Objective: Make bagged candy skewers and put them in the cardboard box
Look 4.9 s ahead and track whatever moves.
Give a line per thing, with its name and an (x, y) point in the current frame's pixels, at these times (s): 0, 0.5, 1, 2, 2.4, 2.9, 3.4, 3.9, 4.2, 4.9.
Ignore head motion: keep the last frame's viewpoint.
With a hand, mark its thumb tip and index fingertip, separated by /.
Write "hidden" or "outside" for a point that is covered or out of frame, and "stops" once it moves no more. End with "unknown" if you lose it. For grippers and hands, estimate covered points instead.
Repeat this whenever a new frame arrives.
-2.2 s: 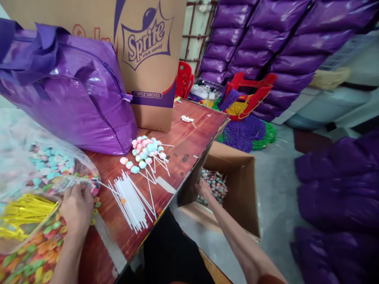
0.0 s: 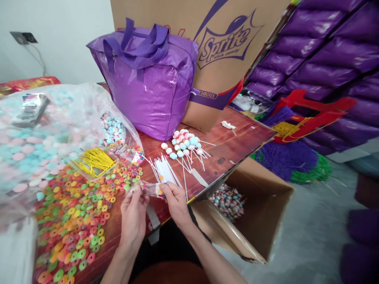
clear printed candy wrapper: (150, 189) (150, 184) (144, 176) (145, 181) (149, 181) (140, 182) (107, 190) (79, 192) (77, 189) (128, 179)
marshmallow candy skewer: (172, 154) (172, 154) (173, 154) (160, 187) (151, 182) (138, 181) (108, 190) (81, 193) (79, 191) (129, 181)
gold twist tie: hidden hidden hidden hidden hidden hidden hidden hidden (107, 153) (118, 198)
left hand: (141, 186)/(140, 186) (142, 180)/(139, 182) (131, 177)/(131, 179) (139, 176)/(137, 180) (151, 180)/(151, 179) (151, 186)/(152, 185) (118, 200)/(123, 197) (87, 206)/(88, 211) (80, 206)/(85, 210) (122, 198)/(121, 200)
right hand: (162, 185)/(168, 199) (163, 175)/(170, 190) (180, 160)/(178, 161) (179, 193)/(176, 199) (166, 191)/(163, 197) (156, 202)/(157, 213) (129, 198)/(132, 216) (115, 160)/(112, 164) (115, 157)/(113, 162) (124, 200)/(130, 205)

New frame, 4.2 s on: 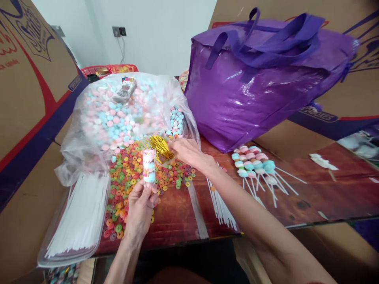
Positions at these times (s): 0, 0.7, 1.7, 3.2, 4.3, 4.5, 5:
clear printed candy wrapper: (149, 167) (193, 178) (201, 177) (228, 190) hidden hidden hidden
marshmallow candy skewer: (149, 169) (196, 181) (208, 181) (240, 196) hidden hidden hidden
gold twist tie: (170, 143) (180, 191) (196, 198) (229, 211) hidden hidden hidden
clear printed candy wrapper: hidden hidden hidden hidden (209, 165) (227, 186) (216, 195)
left hand: (151, 183)/(151, 188) (185, 194)/(180, 194) (201, 198)/(193, 199) (233, 209)/(230, 215) (215, 173)/(216, 174) (226, 195)/(222, 185) (227, 194)/(216, 195)
right hand: (177, 149)/(172, 152) (187, 197)/(189, 203) (202, 200)/(203, 208) (247, 216)/(235, 222) (237, 204)/(229, 195) (233, 190)/(225, 188) (230, 197)/(227, 214)

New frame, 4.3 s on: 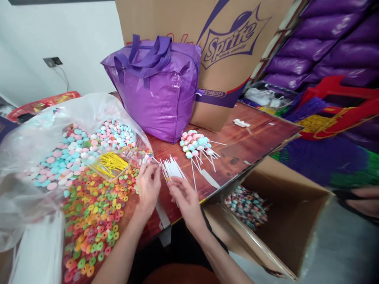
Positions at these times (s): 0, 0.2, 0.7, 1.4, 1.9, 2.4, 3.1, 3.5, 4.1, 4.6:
clear printed candy wrapper: (152, 163) (163, 175) (156, 187) (155, 184) (146, 181) (143, 184) (143, 186) (143, 188) (147, 188) (148, 189)
marshmallow candy skewer: hidden hidden hidden (202, 145) (180, 163) (175, 189) (174, 192) (168, 196) (161, 194) (158, 195)
left hand: (157, 167)/(160, 168) (163, 183)/(159, 176) (158, 182)/(158, 186) (143, 180)/(141, 185) (133, 177)/(136, 182) (133, 179)/(137, 182) (130, 180)/(134, 184) (127, 183)/(134, 182) (136, 181)/(140, 184) (142, 180)/(141, 181)
right hand: (170, 187)/(169, 181) (166, 177)/(163, 177) (168, 183)/(170, 198) (206, 149)/(205, 152) (205, 172)/(202, 176) (207, 197)/(201, 200) (204, 199)/(199, 202) (202, 207)/(195, 207) (188, 206)/(186, 212) (181, 213)/(182, 224)

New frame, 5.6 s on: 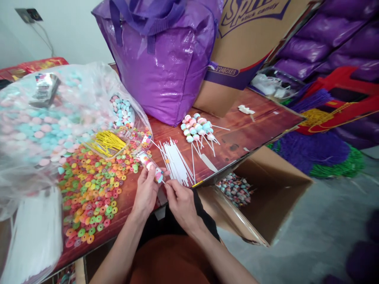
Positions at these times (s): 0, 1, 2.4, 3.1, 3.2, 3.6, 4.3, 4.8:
clear printed candy wrapper: (150, 166) (149, 163) (84, 172) (93, 169) (95, 169) (95, 168) (98, 163) (127, 159)
marshmallow candy skewer: (151, 167) (149, 163) (85, 173) (93, 171) (95, 170) (95, 170) (99, 165) (127, 161)
gold twist tie: hidden hidden hidden (110, 133) (108, 133) (108, 137) (110, 158) (126, 174)
left hand: (155, 164)/(157, 167) (155, 167)/(157, 169) (93, 186)/(98, 184) (98, 183)/(102, 186) (100, 182)/(103, 186) (101, 182)/(104, 187) (105, 177)/(102, 181) (126, 173)/(126, 177)
right hand: (169, 185)/(164, 191) (163, 180)/(162, 190) (113, 148)/(112, 152) (112, 134)/(109, 134) (111, 135)/(107, 132) (111, 134)/(112, 136) (118, 154)/(123, 155) (135, 175)/(133, 175)

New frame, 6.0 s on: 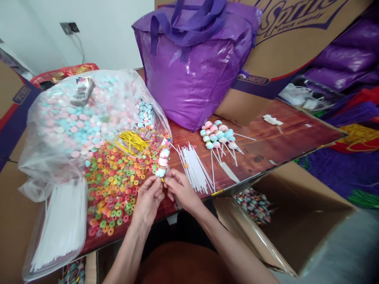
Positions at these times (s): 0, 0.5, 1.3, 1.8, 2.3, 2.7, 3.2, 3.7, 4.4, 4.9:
clear printed candy wrapper: (163, 160) (166, 158) (190, 172) (232, 168) hidden hidden hidden hidden hidden hidden
marshmallow candy skewer: (163, 162) (166, 160) (190, 172) (232, 169) hidden hidden hidden hidden hidden hidden
gold twist tie: (162, 181) (165, 177) (193, 181) (234, 187) hidden hidden hidden hidden hidden hidden
clear printed candy wrapper: hidden hidden hidden hidden hidden (157, 135) (181, 157) (173, 167) (170, 174) (177, 166)
left hand: (162, 179)/(159, 179) (168, 179)/(164, 181) (183, 173)/(192, 186) (208, 167)/(208, 170) (164, 142)/(164, 141) (164, 142)/(166, 142) (183, 167)/(184, 161) (174, 164)/(171, 163) (167, 167)/(161, 167) (163, 159)/(158, 160)
right hand: (165, 177)/(166, 182) (172, 181)/(164, 181) (199, 180)/(194, 185) (236, 195)/(234, 195) (232, 183)/(228, 180) (190, 174)/(186, 175) (186, 161)/(182, 161) (183, 167)/(184, 175) (185, 172)/(188, 186) (215, 149)/(213, 161)

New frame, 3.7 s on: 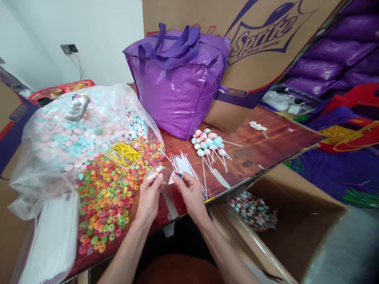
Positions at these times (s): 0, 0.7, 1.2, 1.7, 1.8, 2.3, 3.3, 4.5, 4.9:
clear printed candy wrapper: (164, 176) (161, 183) (169, 175) (162, 172) (162, 171) (158, 171) (152, 176) (157, 172) (158, 174)
marshmallow candy skewer: hidden hidden hidden (213, 143) (204, 146) (191, 178) (174, 187) (169, 187) (166, 184)
left hand: (164, 174)/(163, 172) (158, 177)/(153, 176) (155, 169)/(151, 170) (148, 168)/(149, 171) (147, 168)/(148, 170) (146, 167)/(146, 170) (142, 169)/(145, 173) (159, 172)/(164, 175) (164, 174)/(168, 178)
right hand: (174, 176)/(175, 183) (176, 181)/(180, 195) (203, 158)/(203, 169) (222, 152)/(218, 154) (222, 161)/(217, 163) (220, 192)/(213, 193) (198, 198)/(198, 209) (187, 205)/(188, 218) (184, 204)/(179, 209)

